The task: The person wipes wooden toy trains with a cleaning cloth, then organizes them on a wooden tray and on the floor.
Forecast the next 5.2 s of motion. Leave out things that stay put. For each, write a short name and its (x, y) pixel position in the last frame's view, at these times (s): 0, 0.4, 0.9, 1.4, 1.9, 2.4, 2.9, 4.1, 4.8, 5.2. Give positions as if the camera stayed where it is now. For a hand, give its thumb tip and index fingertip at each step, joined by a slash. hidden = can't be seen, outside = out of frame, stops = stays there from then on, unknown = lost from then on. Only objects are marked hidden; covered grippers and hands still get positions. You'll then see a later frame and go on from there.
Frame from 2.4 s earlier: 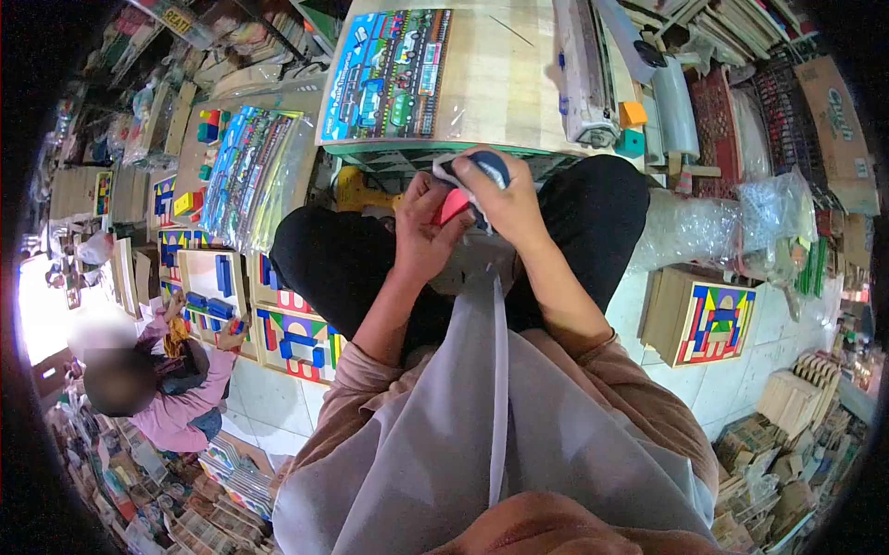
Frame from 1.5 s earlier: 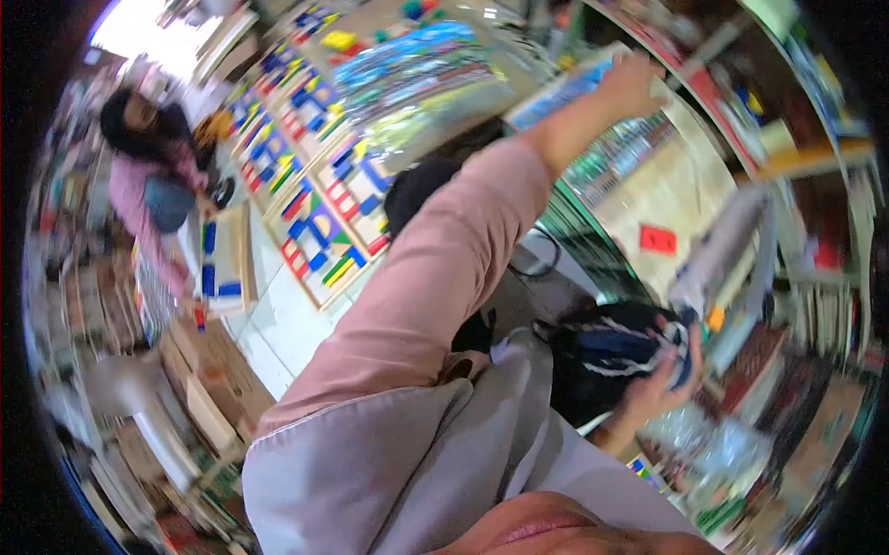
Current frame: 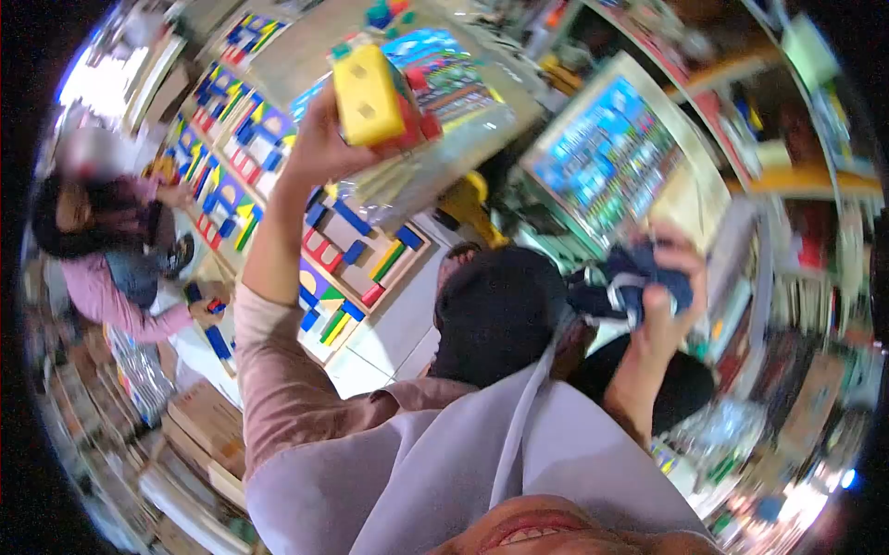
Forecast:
dark blue cleaning cloth: (632, 284) (620, 304) (578, 414) (630, 399) (631, 348) (639, 303) (622, 379) (645, 359) (601, 344) (601, 357)
yellow-topped wooden train wagon: (378, 100) (574, 294) (564, 277) (579, 305) (606, 351) (622, 383) (599, 313) (570, 334) (514, 297) (506, 291)
left hand: (386, 146)/(371, 76) (573, 355)/(608, 292) (569, 349)/(600, 278) (584, 368)/(628, 310) (609, 383)/(663, 358) (602, 422)/(669, 384) (615, 384)/(641, 315) (584, 409)/(612, 292) (527, 346)/(527, 288) (531, 336)/(520, 291)
right hand: (638, 296)/(653, 252) (637, 275)/(646, 244) (593, 401)/(606, 381) (635, 393)/(649, 373) (662, 321)/(640, 313) (636, 368)/(623, 335) (601, 377)/(629, 363) (633, 387)/(655, 369) (589, 365)/(606, 342) (576, 376)/(581, 359)

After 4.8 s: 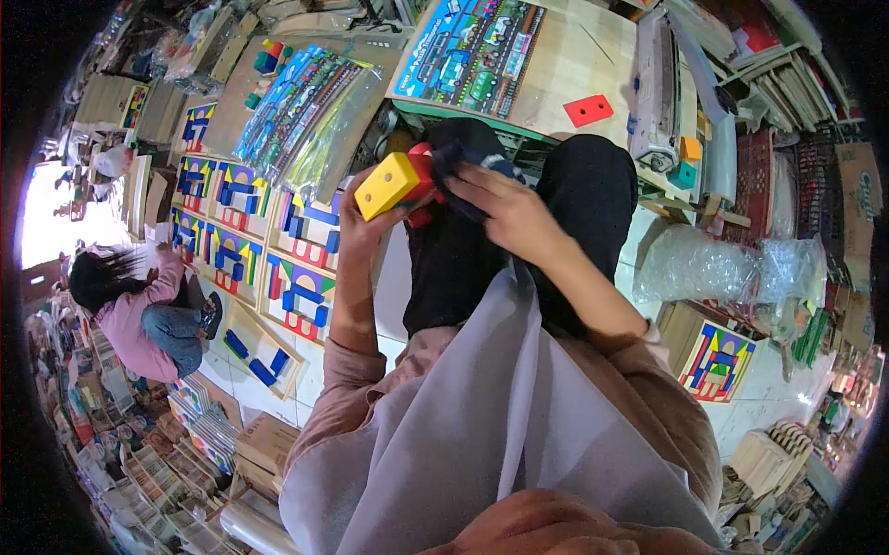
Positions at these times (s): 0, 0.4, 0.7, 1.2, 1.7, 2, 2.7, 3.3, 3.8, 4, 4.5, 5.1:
dark blue cleaning cloth: (465, 173) (487, 192) (516, 194) (586, 253) (586, 225) (554, 173) (517, 40) (537, 152) (493, 155) (490, 131) (500, 128) (491, 121)
yellow-topped wooden train wagon: (394, 186) (388, 184) (452, 198) (502, 28) (480, 37) (487, 42) (493, 50) (520, 42) (502, 37) stops
left hand: (404, 214)/(385, 167) (413, 206)/(382, 172) (464, 218)/(453, 177) (504, 45)/(503, 17) (477, 58)/(460, 14) (476, 58)/(455, 26) (500, 65)/(506, 29) (512, 58)/(543, 16) (256, 82)/(237, 81) (243, 110)/(232, 107) (242, 105)/(243, 110) (240, 85)/(237, 85)
right hand: (477, 205)/(461, 167) (475, 225)/(457, 200) (501, 198)/(507, 157) (577, 256)/(581, 229) (583, 219)/(585, 206) (502, 85)/(530, 83) (513, 47)/(526, 20) (542, 140)/(522, 126) (516, 153)/(486, 137) (522, 140)/(490, 120) (527, 134)/(495, 110) (519, 127)/(491, 105)

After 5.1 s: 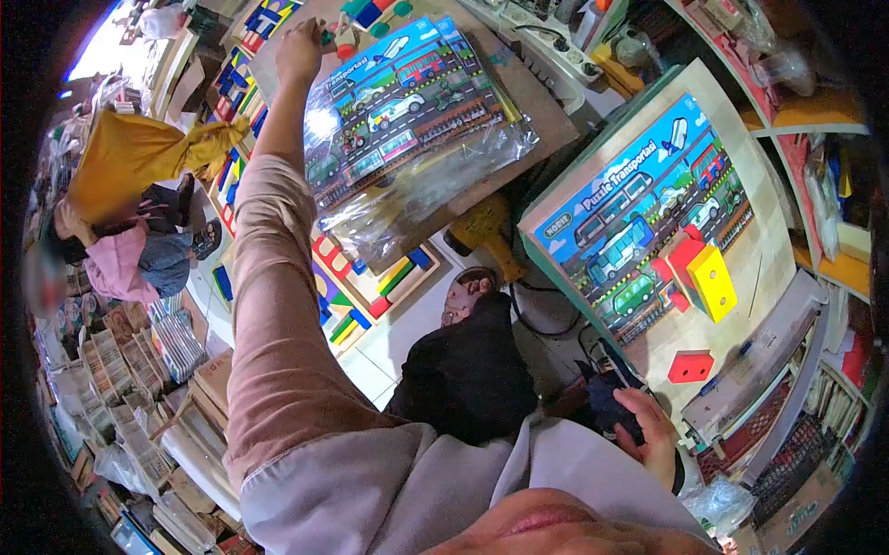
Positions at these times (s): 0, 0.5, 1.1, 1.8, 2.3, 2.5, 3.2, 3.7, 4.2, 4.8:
dark blue cleaning cloth: (608, 402) (613, 400) (598, 380) (602, 379) (597, 416) (586, 450) (648, 470) (635, 471) (611, 498) (545, 532)
wooden toy locomotive: (375, 11) (375, 11) (375, 11) (375, 11) (295, 0) (461, 129) (689, 443) (704, 435) (627, 452) (584, 450)
small wooden wagon with red wheels: (342, 39) (342, 39) (342, 39) (352, 42) (259, 98) (284, 257) (600, 453) (625, 303) (610, 272) (610, 272)
teal wooden cube: (326, 37) (329, 44) hidden hidden hidden hidden hidden hidden (593, 246) (593, 246)
teal rounded roof block: hidden hidden hidden hidden (279, 0) (379, 45) (712, 426) (725, 429) (628, 439) (565, 447)
left hand: (318, 26)/(316, 21) (329, 28)/(323, 25) (363, 18)/(347, 8) (381, 25)/(352, 20) (301, 31)/(273, 32) (390, 237)/(322, 113) (682, 475)/(692, 414) (725, 302)/(684, 248) (674, 461)/(684, 407) (589, 457)/(613, 425)
right hand: (623, 432)/(624, 394) (625, 428)/(627, 388) (613, 402)/(614, 366) (614, 400)/(613, 365) (605, 429)/(630, 430) (618, 440)/(650, 421) (685, 474)/(713, 429) (684, 480)/(714, 445) (637, 496)/(674, 450) (571, 530)/(580, 526)

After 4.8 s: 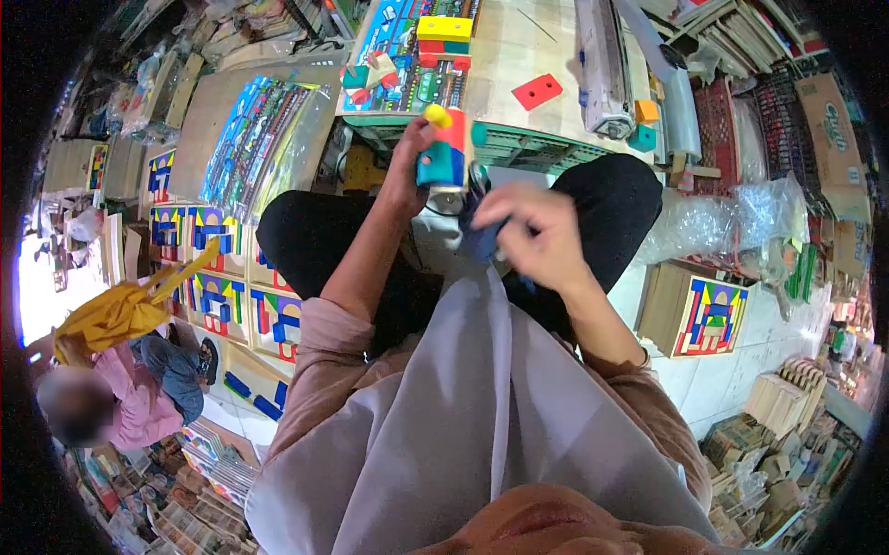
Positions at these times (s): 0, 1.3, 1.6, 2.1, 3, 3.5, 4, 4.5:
dark blue cleaning cloth: (481, 222) (493, 158) (494, 184) (530, 249) (497, 201) (527, 207) (538, 206) (611, 225)
wooden toy locomotive: (446, 150) (458, 127) (468, 136) (481, 174) (477, 260) (480, 274) (443, 245) (426, 195)
teal rounded roof block: (436, 165) hidden (512, 144) (517, 183) (480, 299) (462, 310) (418, 283) (416, 224)
left hand: (433, 134)/(446, 120) (469, 129)/(460, 96) (434, 133)/(460, 97) (437, 154)/(486, 147) (444, 255)/(504, 211) (476, 282)/(505, 242) (437, 223)/(472, 208) (367, 184)/(429, 133)
right hand: (503, 199)/(489, 175) (460, 150)/(487, 97) (499, 217)/(514, 189) (537, 257)/(537, 216) (500, 228)/(492, 200) (516, 174)/(526, 168) (544, 228)/(543, 203) (644, 262)/(639, 210)

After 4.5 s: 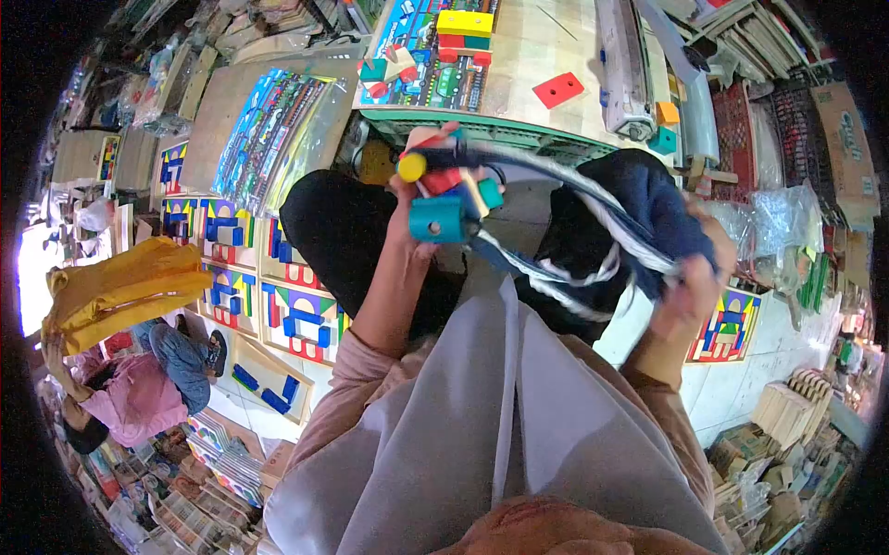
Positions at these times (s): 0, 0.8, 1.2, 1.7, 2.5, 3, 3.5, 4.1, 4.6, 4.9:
dark blue cleaning cloth: (639, 229) (497, 160) (467, 176) (446, 201) (266, 146) (290, 107) (404, 62) (402, 69) (446, 87) (459, 143)
wooden toy locomotive: (447, 191) (479, 213) (453, 171) (407, 174) (224, 190) (253, 129) (315, 53) (326, 89) (422, 80) (468, 89)
teal rounded roof block: (436, 221) hidden hidden hidden hidden hidden (470, 32) (329, 73) (460, 80) (503, 88)
left hand: (387, 178)/(451, 128) (449, 160)/(481, 154) (434, 160)/(458, 144) (356, 155)/(401, 122) (191, 203)/(219, 155) (212, 152)/(238, 125) (313, 101)/(347, 81) (380, 103)/(410, 80) (429, 91)/(459, 84) (457, 97)/(462, 91)
right hand: (672, 269)/(667, 215) (506, 211)/(521, 179) (484, 227)/(483, 205) (475, 229)/(461, 207) (454, 249)/(447, 239) (387, 211)/(381, 207) (503, 99)/(503, 67) (419, 130)/(433, 71) (485, 142)/(501, 76) (509, 135)/(524, 83)

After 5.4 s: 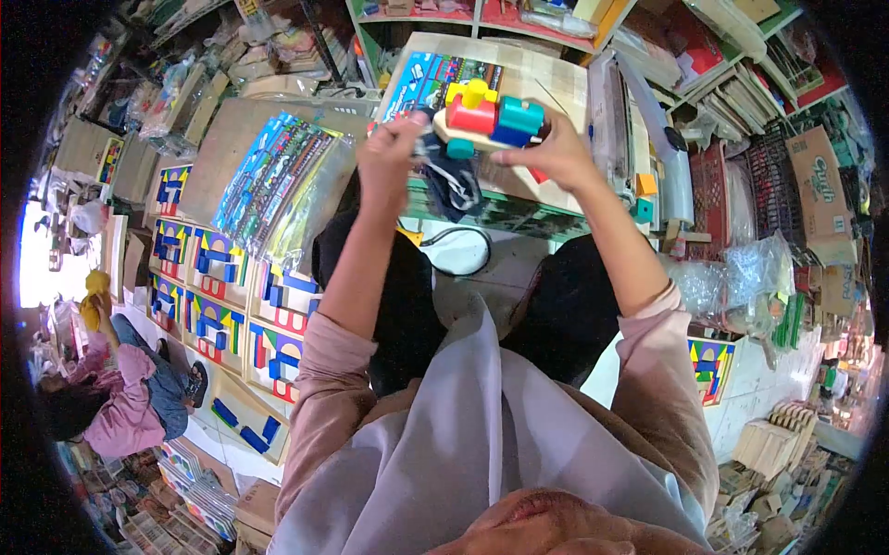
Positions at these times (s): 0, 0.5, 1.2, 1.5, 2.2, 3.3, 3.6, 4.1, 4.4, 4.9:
dark blue cleaning cloth: (450, 178) (423, 173) (434, 143) (454, 143) (427, 165) (431, 158) (402, 187) (337, 210) (433, 201) (536, 172)
flat red block with two holes: (538, 175) (538, 175) (538, 175) (538, 175) hidden (470, 137) (491, 153) (506, 155) stops
yellow-topped wooden train wagon: (464, 93) (464, 93) (549, 109) (556, 120) (564, 122) stops
wooden toy locomotive: (486, 122) (447, 96) (456, 86) stops
teal rounded roof block: (521, 117) (462, 88) (468, 80) stops
teal wooden cube: (643, 210) (643, 210) (643, 210) (643, 210) (643, 210) (643, 210) (643, 210) (642, 211) (656, 214) (473, 216)
left hand: (415, 120)/(420, 121) (400, 103)/(413, 109) (428, 100)/(429, 98) (444, 93)/(435, 103) (451, 117)/(443, 111) (382, 118)/(406, 111) (388, 157)/(396, 135) (341, 169)/(342, 152) (502, 155)/(498, 137) (462, 189)/(478, 188)
right hand: (499, 160)/(505, 115) (484, 127)/(474, 72) (554, 132)/(555, 111) (568, 142)/(574, 116) (533, 180)/(527, 166) (484, 153)/(467, 118) (510, 175)/(504, 142) (645, 225)/(652, 201) (652, 225)/(666, 207) (534, 178)/(544, 150)

